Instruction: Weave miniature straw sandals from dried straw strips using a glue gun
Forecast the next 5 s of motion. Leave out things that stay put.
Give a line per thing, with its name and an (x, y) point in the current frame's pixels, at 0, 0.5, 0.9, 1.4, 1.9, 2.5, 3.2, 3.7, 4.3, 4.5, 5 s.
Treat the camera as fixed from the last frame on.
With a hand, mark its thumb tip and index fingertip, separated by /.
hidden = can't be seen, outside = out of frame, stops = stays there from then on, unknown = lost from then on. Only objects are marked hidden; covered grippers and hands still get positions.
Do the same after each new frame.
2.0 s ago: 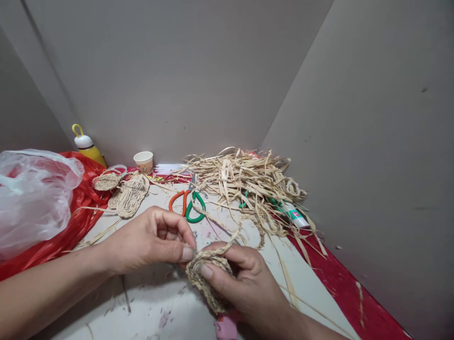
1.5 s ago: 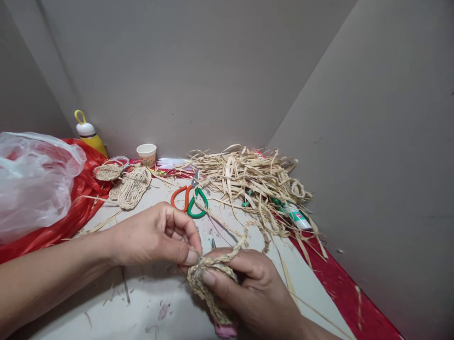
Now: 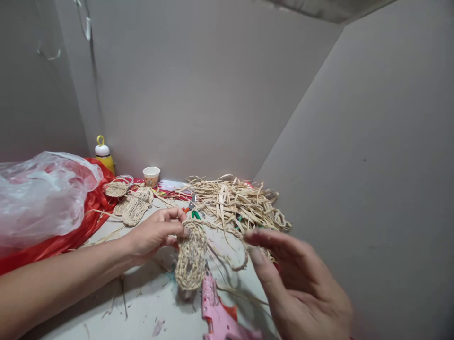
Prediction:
woven straw sandal sole with braided tail: (192, 256) (195, 267) (198, 260) (201, 251) (203, 244) (203, 242) (198, 249) (196, 251) (194, 254) (193, 255) (195, 251)
left hand: (191, 234)/(185, 226) (198, 244)/(199, 234) (198, 236)/(196, 228) (201, 233)/(195, 224) (210, 248)/(210, 239) (208, 246)/(208, 237) (208, 252)/(210, 241) (212, 250)/(211, 250) (209, 256)/(206, 251) (210, 257)/(206, 251) (211, 257)/(208, 247)
right hand: (253, 253)/(252, 239) (221, 254)/(211, 240) (216, 259)/(214, 244) (210, 251)/(213, 235) (214, 245)/(220, 233) (218, 244)/(218, 238) (210, 249)/(215, 249) (210, 249)/(211, 251) (206, 252)/(204, 252) (206, 251)/(204, 255) (206, 246)/(208, 249)

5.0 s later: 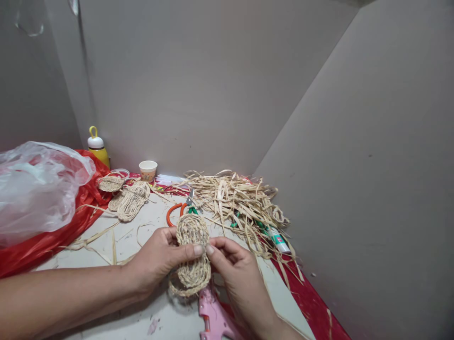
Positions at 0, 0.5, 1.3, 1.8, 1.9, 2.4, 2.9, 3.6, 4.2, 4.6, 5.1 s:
woven straw sandal sole with braided tail: (193, 249) (206, 239) (206, 241) (204, 242) (205, 240) (209, 242) (211, 242) (210, 250) (204, 245) stops
left hand: (210, 257)/(207, 245) (205, 244)/(200, 244) (204, 246)/(194, 250) (205, 248)/(198, 247) (205, 248)/(198, 247) (205, 254)/(203, 251) (203, 251)/(199, 245) (207, 264)/(210, 248) (207, 270)/(210, 243) (206, 279)/(208, 251) (203, 272)/(213, 250)
right hand: (204, 245)/(207, 247) (219, 237)/(217, 238) (215, 244)/(210, 254) (212, 246)/(212, 252) (213, 247)/(212, 251) (220, 240)/(215, 245) (225, 240)/(229, 243) (226, 243)/(222, 244) (234, 271)/(227, 261) (224, 267)/(218, 261) (226, 265)/(218, 261)

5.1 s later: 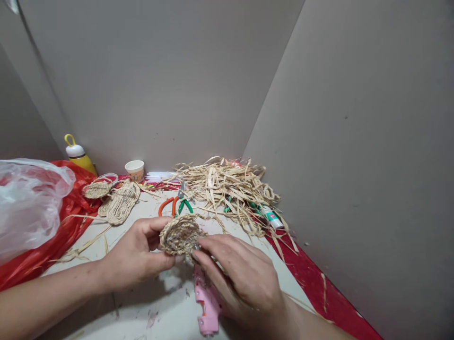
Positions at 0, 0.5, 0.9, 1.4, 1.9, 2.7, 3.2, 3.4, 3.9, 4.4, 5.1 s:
left hand: (185, 263)/(193, 240) (181, 261)/(196, 246) (188, 264)/(196, 249) (188, 259)/(195, 242) (190, 261)/(188, 254) (188, 256)/(191, 248) (192, 255)/(188, 243) (190, 248)/(183, 245) (183, 237)/(179, 239) (190, 246)/(195, 238) (185, 239)/(187, 225)
right hand: (203, 252)/(195, 250) (203, 256)/(194, 255) (201, 260)/(192, 266) (202, 258)/(194, 253) (203, 262)/(191, 259) (199, 249)/(194, 261) (194, 247)/(190, 261) (194, 247)/(192, 262) (210, 238)/(203, 236) (194, 241)/(195, 257) (189, 232)/(193, 245)

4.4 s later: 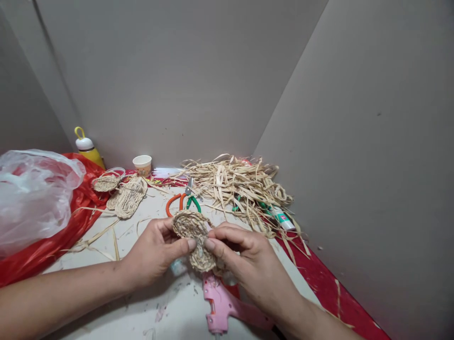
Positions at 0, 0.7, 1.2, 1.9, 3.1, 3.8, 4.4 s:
woven straw sandal sole with braided tail: (196, 239) (192, 230) (211, 209) (246, 184) (217, 173) (190, 167) (216, 195)
left hand: (203, 245)/(207, 237) (198, 237)/(199, 223) (168, 187)/(183, 205) (194, 164)/(210, 125) (196, 158)/(193, 148) (199, 168)/(182, 177) (220, 214)/(214, 206)
right hand: (206, 240)/(208, 255) (201, 230)/(205, 243) (236, 212)/(229, 224) (290, 190)/(250, 202) (211, 188)/(216, 201) (244, 172)/(241, 155) (231, 192)/(234, 192)

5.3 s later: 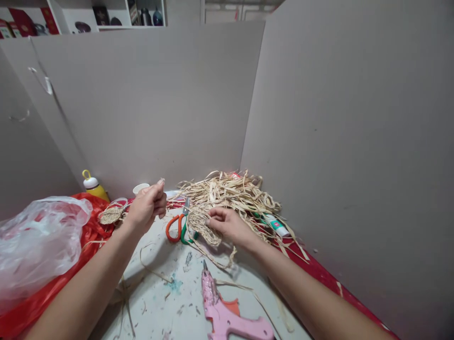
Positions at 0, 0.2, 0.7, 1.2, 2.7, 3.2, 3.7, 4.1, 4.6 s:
woven straw sandal sole with braided tail: (204, 227) (207, 238) (207, 238) (207, 238) (207, 238) (207, 233) (202, 217) (193, 194) (173, 212)
left hand: (169, 181)/(154, 199) (181, 192)/(172, 205) (204, 233)/(188, 240) (196, 216)/(184, 224) (195, 217)/(205, 206) (204, 213)/(203, 210) (200, 203)/(203, 197) (143, 182)/(165, 164) (176, 187)/(174, 187)
right hand: (204, 222)/(208, 220) (209, 217)/(210, 212) (202, 228)/(211, 235) (221, 203)/(243, 222) (214, 178)/(209, 178) (208, 221)/(206, 214) (209, 215)/(206, 213) (203, 190)/(206, 186) (187, 212)/(190, 198)

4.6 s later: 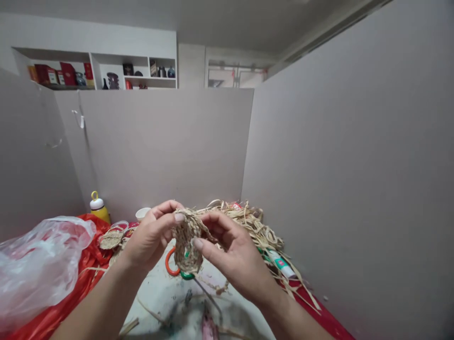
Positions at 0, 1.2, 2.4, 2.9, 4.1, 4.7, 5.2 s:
woven straw sandal sole with braided tail: (189, 242) (191, 254) (188, 250) (185, 244) (204, 251) (204, 277) (211, 299)
left hand: (189, 218)/(186, 217) (194, 219)/(186, 215) (186, 212)/(180, 209) (175, 202)/(184, 202) (204, 231)/(198, 217) (202, 240)/(201, 245) (201, 242)/(203, 251)
right hand: (197, 243)/(199, 230) (199, 233)/(206, 238) (192, 241)/(191, 245) (195, 234)/(199, 232) (221, 226)/(219, 218) (220, 243)/(218, 248) (222, 263)/(223, 247)

